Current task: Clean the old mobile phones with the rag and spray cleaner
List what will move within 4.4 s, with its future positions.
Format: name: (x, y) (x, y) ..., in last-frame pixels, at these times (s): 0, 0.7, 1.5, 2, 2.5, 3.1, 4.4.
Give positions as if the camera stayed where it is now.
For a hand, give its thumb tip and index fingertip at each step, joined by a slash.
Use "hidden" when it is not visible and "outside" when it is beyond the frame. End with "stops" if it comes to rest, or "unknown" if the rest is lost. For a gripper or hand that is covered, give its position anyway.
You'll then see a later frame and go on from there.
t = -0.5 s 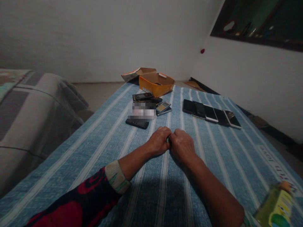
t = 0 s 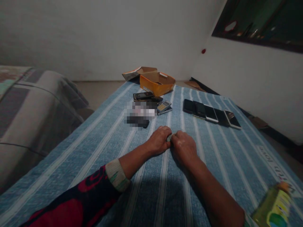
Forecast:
right hand: (176, 141)/(175, 141) (181, 140)/(179, 141) (175, 139)/(174, 141) (175, 139)/(174, 140) (178, 139)/(176, 141) (181, 140)/(179, 142) (181, 143)/(180, 144)

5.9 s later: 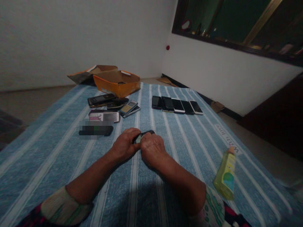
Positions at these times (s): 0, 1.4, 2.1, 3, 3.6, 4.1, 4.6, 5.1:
small black keypad phone: (141, 136) (139, 137) (143, 138) (138, 143) (141, 141) (143, 142) (142, 141) (138, 142)
right hand: (144, 143)/(143, 142) (143, 136)/(142, 137) (147, 146)/(145, 148) (142, 139)/(140, 142) (148, 141)/(145, 144) (153, 139)/(149, 142) (151, 140)/(148, 143) (143, 140)/(140, 142)

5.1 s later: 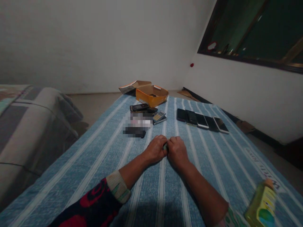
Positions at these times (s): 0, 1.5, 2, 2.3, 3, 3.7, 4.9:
small black keypad phone: (166, 146) (167, 146) (170, 145) (171, 144) (170, 142) (169, 143) (171, 141)
left hand: (167, 151)/(169, 148) (167, 150)/(169, 146) (168, 151)/(168, 147) (169, 150)/(169, 146) (168, 148)/(171, 143) (171, 148)/(170, 144) (172, 148)/(172, 142)
right hand: (171, 145)/(168, 146) (172, 146)/(168, 147) (178, 147)/(174, 148) (173, 152)/(169, 156) (170, 149)/(167, 151) (172, 145)/(170, 145) (174, 148)/(169, 142)

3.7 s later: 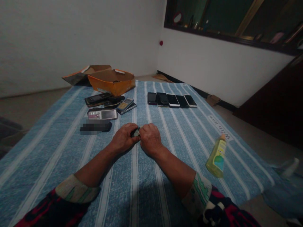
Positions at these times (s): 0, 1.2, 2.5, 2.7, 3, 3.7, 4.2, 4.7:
small black keypad phone: (137, 132) (139, 130) (144, 130) stops
yellow spray cleaner bottle: (217, 156) (217, 156) (215, 148) (214, 138) (213, 132) (217, 136) (218, 136) (221, 154)
right hand: (141, 134)/(140, 134) (143, 136)/(137, 131) (215, 136)/(223, 130) (218, 130)/(227, 121) (216, 127)/(225, 115) (220, 132)/(232, 119) (224, 129)/(236, 118) (226, 142)/(235, 141)

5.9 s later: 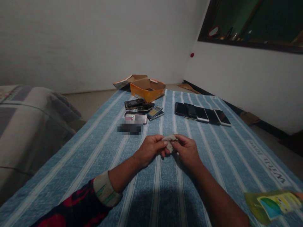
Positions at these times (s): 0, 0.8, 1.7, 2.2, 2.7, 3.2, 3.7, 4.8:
left hand: (170, 143)/(171, 144) (168, 141)/(162, 143) (165, 147)/(164, 144) stops
right hand: (171, 141)/(168, 139) (174, 143)/(173, 139) (170, 147)/(167, 152) (169, 145)/(167, 148) (170, 144)/(169, 146) (168, 143)/(168, 145) (172, 141)/(172, 144) (168, 143)/(168, 145)

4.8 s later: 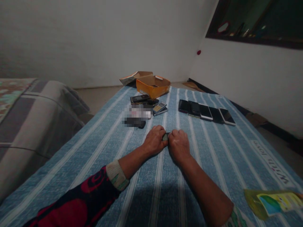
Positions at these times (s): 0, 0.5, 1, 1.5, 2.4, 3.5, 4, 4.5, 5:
small whitish rag: hidden hidden (174, 138) hidden hidden (180, 132) (175, 136) (175, 136) (176, 140)
right hand: (171, 138)/(170, 140) (177, 136)/(176, 139) (175, 141)/(174, 144) (172, 142)/(171, 145) (173, 136)/(172, 139) (185, 135)/(180, 126) (180, 139)/(175, 137) (180, 139)/(176, 139) (179, 142)/(177, 144)

